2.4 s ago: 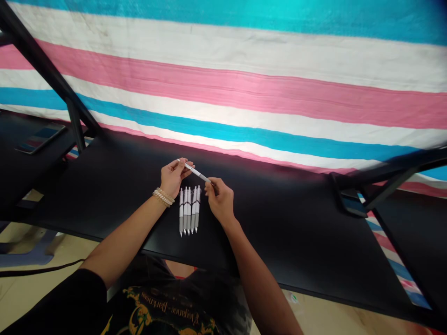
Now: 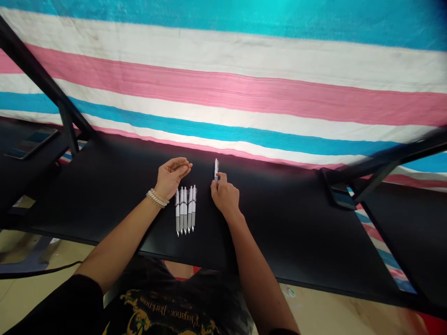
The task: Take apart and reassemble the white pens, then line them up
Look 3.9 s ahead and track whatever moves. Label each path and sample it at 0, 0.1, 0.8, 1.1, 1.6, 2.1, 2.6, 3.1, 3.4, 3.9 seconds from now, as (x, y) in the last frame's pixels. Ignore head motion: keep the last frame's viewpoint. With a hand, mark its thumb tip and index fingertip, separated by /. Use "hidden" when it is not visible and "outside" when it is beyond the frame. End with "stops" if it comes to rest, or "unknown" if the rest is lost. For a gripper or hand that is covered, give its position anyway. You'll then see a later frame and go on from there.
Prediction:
white pen with grey grip: (193, 207) (193, 207) (193, 207) (195, 207) (203, 190) (196, 176) (194, 175) (195, 175) (195, 175) (191, 172)
left hand: (189, 167)/(186, 159) (189, 167)/(185, 161) (188, 167)/(184, 162) (189, 167)/(184, 162) (192, 168)/(190, 160) (188, 162)/(191, 162) (185, 161)/(187, 162) (186, 161)/(187, 161) (186, 161)/(187, 162) (181, 158)/(182, 161)
right hand: (215, 181)/(218, 174) (215, 180)/(218, 173) (195, 210)/(198, 213) (195, 211)/(195, 212) (204, 196)/(205, 192) (208, 183)/(201, 185) (203, 186)/(202, 181) (201, 189)/(202, 182) (201, 188)/(201, 186) (209, 185)/(202, 180)

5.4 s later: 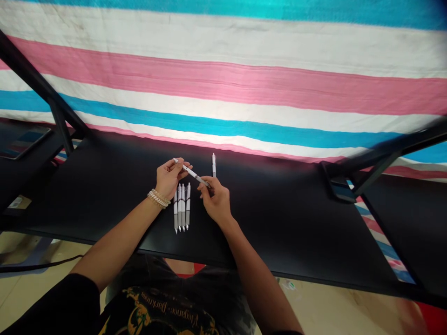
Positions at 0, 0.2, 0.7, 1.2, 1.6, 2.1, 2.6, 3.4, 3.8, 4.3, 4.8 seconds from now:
white pen with grey grip: (192, 173) (191, 172) (190, 172) (189, 174) (188, 174) (173, 179) (174, 180) (207, 170) stops
white pen with grey grip: (188, 206) (188, 206) (188, 206) (188, 206) (188, 206) (188, 206) (188, 206) (187, 206) (197, 196) (194, 180) (191, 173)
left hand: (183, 159)/(184, 161) (182, 158)/(183, 161) (182, 158)/(182, 160) (182, 158)/(183, 160) (182, 157)/(183, 159) (166, 156)/(171, 157) (167, 155)/(173, 159) (170, 154)/(178, 158) (184, 161)/(184, 163) (190, 162)/(192, 164) (183, 158)/(184, 161)
right hand: (201, 184)/(200, 179) (201, 184)/(201, 178) (202, 182)/(201, 182) (201, 184)/(198, 183) (200, 185)/(195, 189) (201, 183)/(199, 182) (194, 190)/(195, 179) (190, 204)/(189, 204) (196, 202)/(195, 201) (198, 187)/(199, 181) (200, 184)/(198, 178)

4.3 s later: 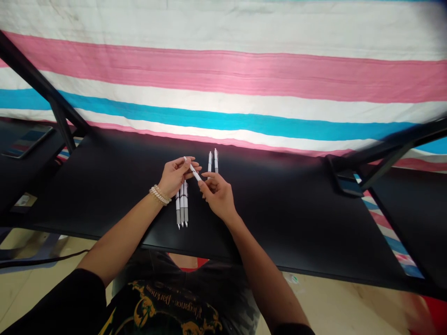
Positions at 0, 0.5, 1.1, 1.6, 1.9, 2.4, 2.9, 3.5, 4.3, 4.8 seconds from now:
white pen with grey grip: (196, 175) (193, 169) (194, 168) (196, 170) (195, 169) (192, 166) (193, 167) (197, 170) (194, 168) (194, 169)
left hand: (192, 157)/(194, 159) (185, 154)/(185, 156) (185, 154)/(186, 156) (188, 157)/(189, 159) (185, 156)/(186, 159) (182, 154)/(183, 157) (184, 154)/(185, 158) stops
right hand: (200, 182)/(201, 177) (203, 179)/(200, 173) (204, 180)/(205, 169) (205, 179)/(200, 171) (211, 181)/(200, 173) (211, 177)/(204, 169) (208, 178)/(204, 169) (209, 179)/(208, 174) (209, 178)/(212, 171) (207, 179)/(211, 170)

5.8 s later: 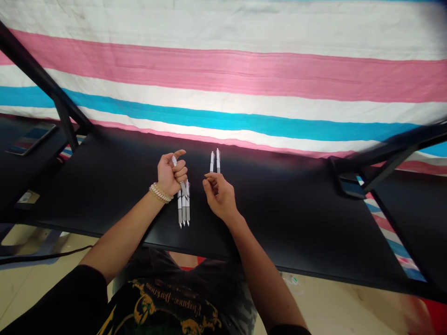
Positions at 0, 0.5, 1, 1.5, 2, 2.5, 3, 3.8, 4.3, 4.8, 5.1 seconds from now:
white pen with grey grip: (180, 175) (177, 174) (185, 173) (202, 169) (206, 167) stops
white pen with grey grip: (188, 203) (188, 203) (188, 203) (188, 203) (188, 203) (193, 199) (198, 179) (197, 169) stops
left hand: (175, 153)/(183, 153) (170, 151)/(180, 152) (175, 147)/(189, 154) (179, 153)/(187, 151) (182, 155)/(186, 152) (188, 161)/(184, 153) (196, 160)/(200, 160) (188, 155)/(190, 158) stops
right hand: (205, 182)/(205, 176) (205, 182)/(205, 177) (192, 194)/(187, 193) (203, 183)/(199, 183) (202, 184)/(199, 183) (190, 205)/(192, 205) (200, 185)/(203, 184) (207, 178)/(205, 172) (205, 179)/(205, 176) (205, 178)/(207, 167) (205, 180)/(205, 171)

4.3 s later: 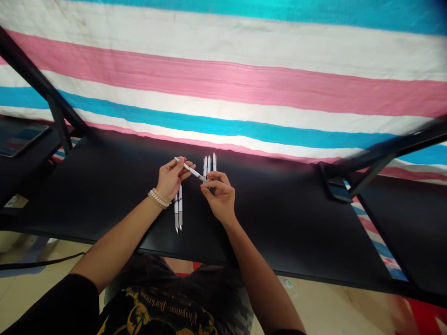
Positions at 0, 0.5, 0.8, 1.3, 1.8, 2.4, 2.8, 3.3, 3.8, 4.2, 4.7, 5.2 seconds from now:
right hand: (202, 184)/(202, 180) (202, 182)/(205, 171) (202, 185)/(203, 175) (210, 181)/(203, 177) (206, 182)/(201, 179) (204, 182)/(204, 180) (202, 183)/(204, 176) (204, 182)/(204, 178) (207, 181)/(204, 183) (206, 182)/(204, 179) stops

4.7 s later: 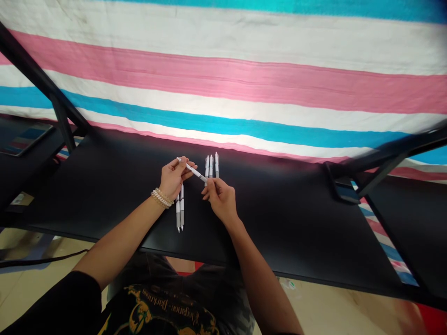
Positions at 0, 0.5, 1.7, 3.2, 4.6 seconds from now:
white pen with grey grip: (196, 172) (195, 171) (179, 184) (201, 170) (201, 170)
white pen with grey grip: (182, 206) (182, 206) (182, 206) (182, 206) (195, 173)
left hand: (186, 156)/(188, 160) (185, 156)/(187, 159) (174, 154)/(182, 157) (187, 162)/(181, 155) (191, 160)/(193, 159)
right hand: (206, 182)/(205, 179) (204, 183)/(205, 177) (203, 185)/(200, 182) (195, 193)/(192, 188) (204, 182)/(205, 177)

